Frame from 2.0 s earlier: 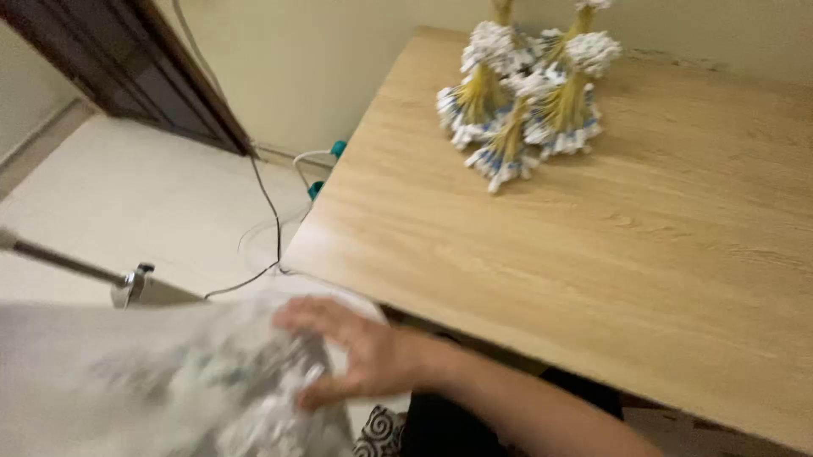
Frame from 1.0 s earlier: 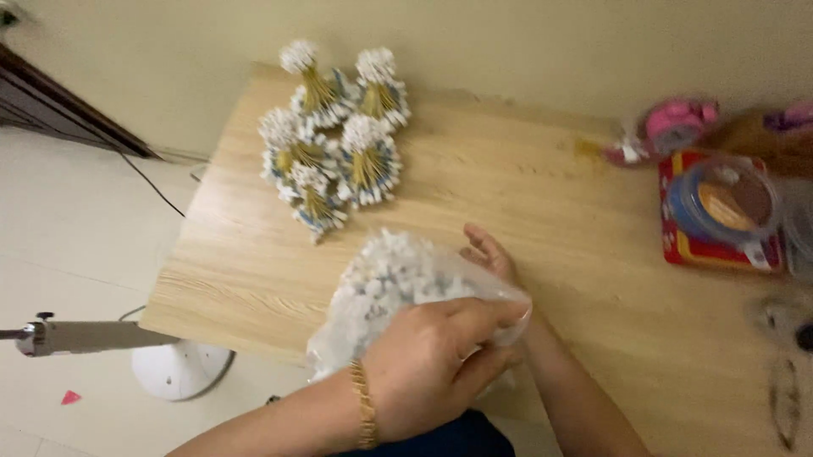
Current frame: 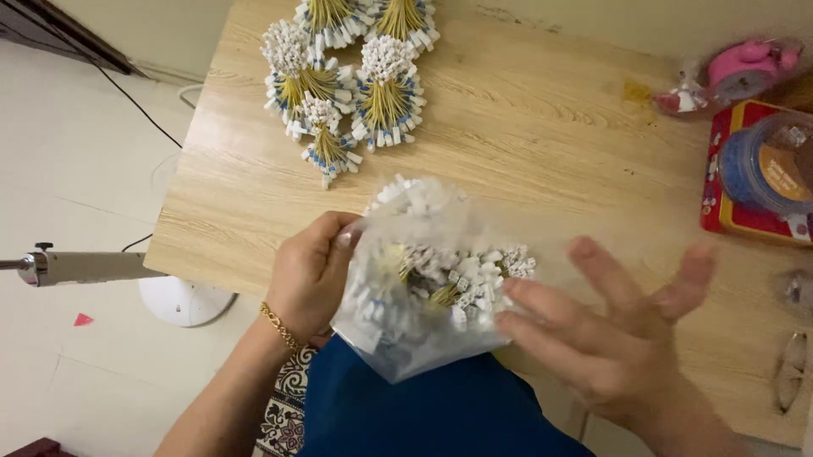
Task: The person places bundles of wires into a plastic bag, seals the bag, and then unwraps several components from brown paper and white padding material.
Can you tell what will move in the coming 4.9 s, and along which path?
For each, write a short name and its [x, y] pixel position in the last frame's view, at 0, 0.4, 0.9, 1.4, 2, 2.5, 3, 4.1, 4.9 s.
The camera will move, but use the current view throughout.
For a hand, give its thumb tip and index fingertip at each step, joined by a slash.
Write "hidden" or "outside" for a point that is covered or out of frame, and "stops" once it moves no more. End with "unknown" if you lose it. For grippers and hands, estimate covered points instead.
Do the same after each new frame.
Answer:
clear plastic bag of wire bundles: [432, 279] [425, 285] [417, 262] [404, 250] [434, 274] [430, 275] [411, 261] stops
small yellow wire bundle: [327, 142] [327, 142] [327, 142] [327, 142] [327, 142] [327, 142] [336, 154] [639, 93] [556, 192]
large yellow wire bundle with white connectors: [299, 79] [299, 79] [299, 79] [299, 79] [299, 79] [299, 79] [299, 79] [299, 79] outside
left hand: [360, 238]/[363, 230] [286, 261]/[306, 261] [377, 352]/[394, 306] [276, 302]/[277, 303] [335, 403]/[344, 400] [347, 346]/[341, 317] [339, 171]/[310, 133] [283, 43]/outside outside
right hand: [534, 326]/[513, 321] [585, 308]/[574, 297] [478, 381]/[455, 313] [556, 315]/[537, 315] [484, 327]/[463, 311] [442, 305]/[440, 270] [425, 239]/[412, 195] [611, 111]/[612, 107] [488, 144]/[536, 6]

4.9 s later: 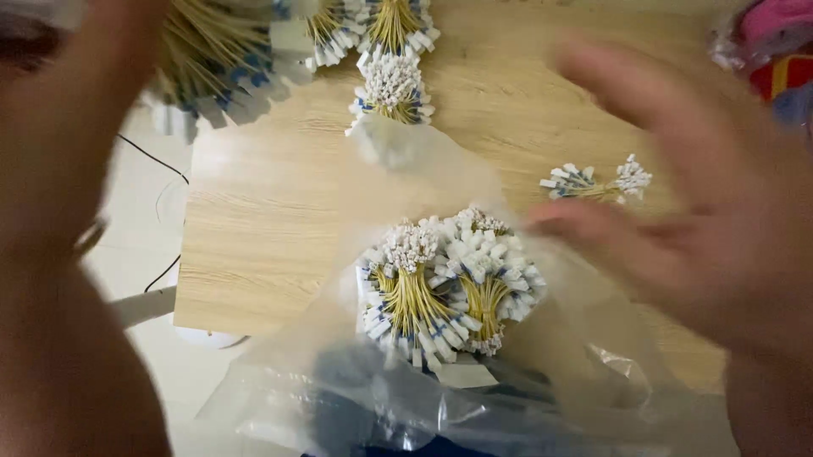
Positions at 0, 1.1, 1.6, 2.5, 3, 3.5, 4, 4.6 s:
clear plastic bag of wire bundles: [445, 305] [446, 331] [454, 321] [445, 310] [400, 309] [360, 266] [357, 270] [389, 295]
large yellow wire bundle with white connectors: [216, 51] [459, 304] [442, 308] [388, 292] [345, 281] [295, 242] stops
large yellow wire bundle with white connectors: [391, 104] [391, 104] [391, 104] [391, 104] [391, 104] [391, 104] [394, 136] [471, 33]
left hand: [153, 79]/[119, 25] outside outside [336, 281]/[307, 225] [258, 253]/[278, 236] [195, 212]/[204, 176] [295, 325]/[307, 294] [293, 344]/[317, 333]
right hand: [536, 223]/[586, 64] [477, 332]/[465, 320] [405, 368]/[396, 333] [365, 375]/[348, 352] [343, 321]/[341, 299] [319, 291]/[293, 278] [379, 144]/[392, 111] [467, 25]/[448, 9]

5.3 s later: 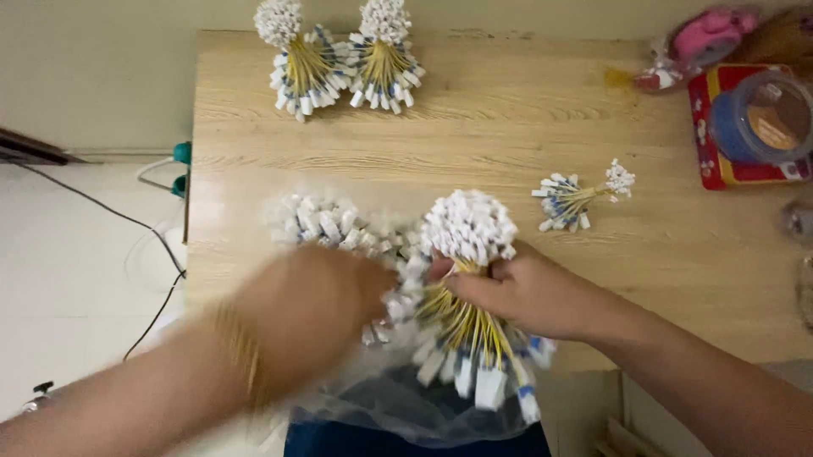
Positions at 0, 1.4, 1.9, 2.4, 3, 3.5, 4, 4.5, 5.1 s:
clear plastic bag of wire bundles: [387, 311] [400, 313] [401, 299] [402, 285] [347, 299] [379, 300] [406, 290] [411, 303] [393, 295]
large yellow wire bundle with white connectors: [473, 292] [438, 301] [475, 264] stops
large yellow wire bundle with white connectors: [384, 53] [384, 53] [384, 53] [414, 54] [456, 301] [437, 212] [468, 202] [423, 254] [384, 311]
left hand: [378, 338]/[386, 295] [475, 424]/[483, 427] unknown
right hand: [453, 281]/[432, 272] [443, 293]/[461, 249] [410, 103]/[413, 83] [402, 50]/[405, 45] [425, 250]/[385, 231] [459, 246]/[438, 219] [478, 238]/[454, 218] [435, 274]/[420, 270] [370, 281]/[359, 294]

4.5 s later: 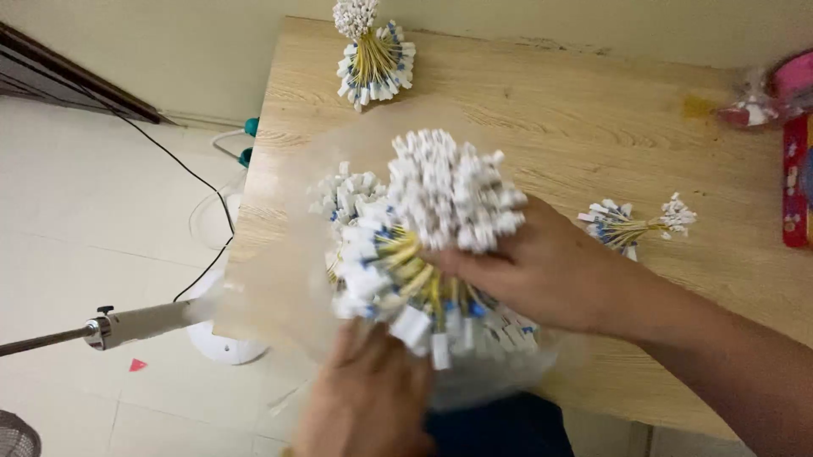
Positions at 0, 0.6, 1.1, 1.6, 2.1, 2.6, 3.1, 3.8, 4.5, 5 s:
clear plastic bag of wire bundles: [419, 292] [403, 280] [388, 273] [394, 269] [421, 282] [418, 291] [440, 311] [433, 290] [417, 281] [421, 274]
large yellow wire bundle with white connectors: [426, 241] [389, 293] [361, 262] [367, 271] stops
large yellow wire bundle with white connectors: [372, 55] [372, 55] [372, 55] [372, 55] [362, 61] [333, 8] [292, 267] [420, 270] [435, 284] [458, 282]
left hand: [419, 425]/[415, 360] [349, 433]/[340, 427] [335, 410]/[352, 376] [316, 347]/[340, 278] [373, 70]/outside [312, 4]/outside [170, 380]/[131, 361] [373, 360]/[382, 345] [414, 369]/[423, 390] [422, 377]/[432, 304]
right hand: [435, 263]/[424, 257] [382, 263]/[370, 273] [386, 297]/[394, 261] [394, 340]/[347, 281] [531, 315]/[543, 262] [562, 318]/[551, 276] [543, 297]/[506, 251] [571, 354]/[572, 349] [526, 222]/[519, 222] [535, 253]/[527, 222]

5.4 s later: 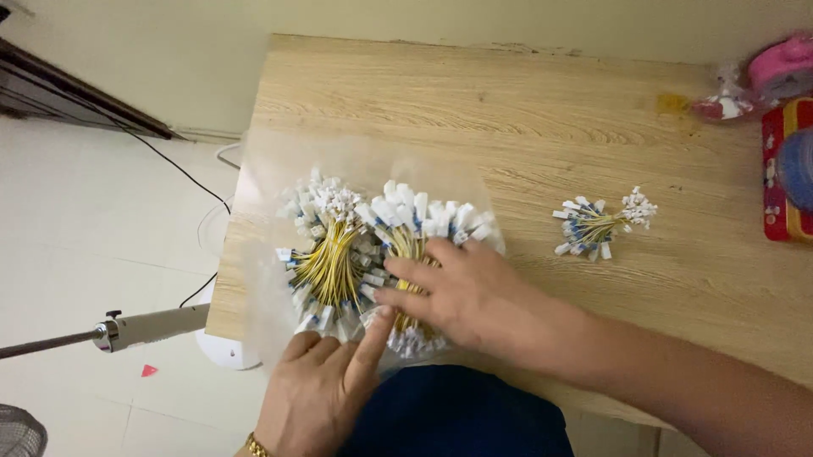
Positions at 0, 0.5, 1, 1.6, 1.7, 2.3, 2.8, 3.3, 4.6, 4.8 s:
small yellow wire bundle: [603, 223] [603, 223] [603, 223] [599, 221] [603, 221] [523, 276] [368, 259] [368, 260] [354, 265] [355, 258]
large yellow wire bundle with white connectors: [330, 258] [330, 258] [330, 258] [330, 258] [330, 258] [330, 258] [330, 258] [330, 258] [311, 252] [307, 251]
large yellow wire bundle with white connectors: [419, 260] [413, 258] [420, 267] [426, 276] [426, 276] [426, 276] [426, 276] [426, 276] [417, 286] [413, 279]
left hand: [368, 384]/[382, 306] [390, 428]/[391, 421] [383, 394]/[383, 385] [298, 416]/[284, 355] [319, 423]/[287, 352] [276, 368]/[281, 358] [250, 374]/[248, 370] [266, 348]/[254, 341] [248, 240]/[250, 230] [213, 231]/[214, 212]
right hand: [427, 305]/[385, 291] [422, 277]/[412, 277] [438, 298]/[441, 297] [587, 244]/[612, 233] [589, 220]/[612, 203] [457, 287]/[437, 263] [347, 257]/[379, 273] [371, 310]/[360, 278] [491, 324]/[506, 319] [512, 314]/[519, 311]

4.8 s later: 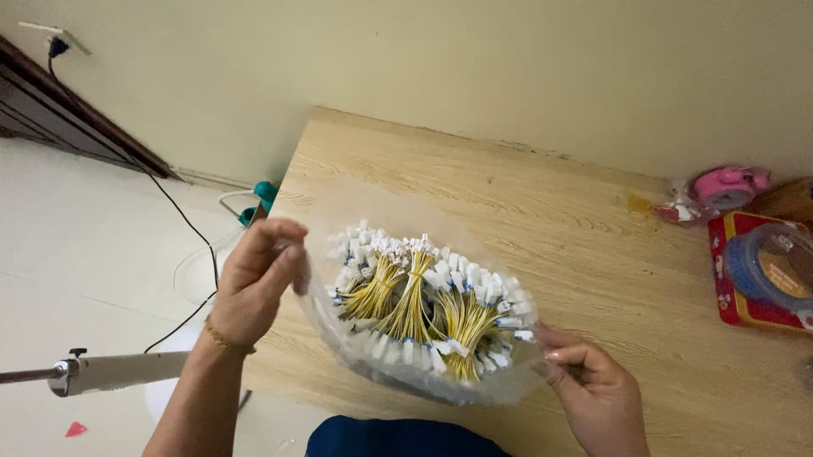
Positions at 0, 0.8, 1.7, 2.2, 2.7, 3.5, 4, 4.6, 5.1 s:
clear plastic bag of wire bundles: [419, 311] [423, 312] [450, 226] [446, 225] [441, 225] [424, 247] [392, 260] [396, 244] [397, 243]
small yellow wire bundle: [413, 298] [417, 291] [434, 206] [431, 188] hidden hidden hidden hidden hidden
large yellow wire bundle with white connectors: [373, 287] [385, 280] [394, 219] hidden hidden hidden hidden hidden hidden
large yellow wire bundle with white connectors: [470, 320] [472, 323] [488, 217] [480, 220] [471, 222] [455, 245] [439, 250] [425, 243] [414, 237]
left hand: [301, 258]/[305, 242] [338, 216]/[334, 221] [366, 167]/[344, 148] [450, 261]/[448, 231] [434, 227]/[423, 230] [415, 224]/[420, 220] [407, 221]/[397, 190] [416, 193]/[425, 180] [368, 235]/[322, 163]
right hand: [541, 365]/[548, 363] [544, 319]/[537, 309] [578, 208]/[576, 193] [479, 216]/[523, 140] [468, 188]/[455, 188] [522, 290]/[549, 201] [463, 236]/[458, 234] [415, 228]/[433, 190] [425, 210]/[423, 206]

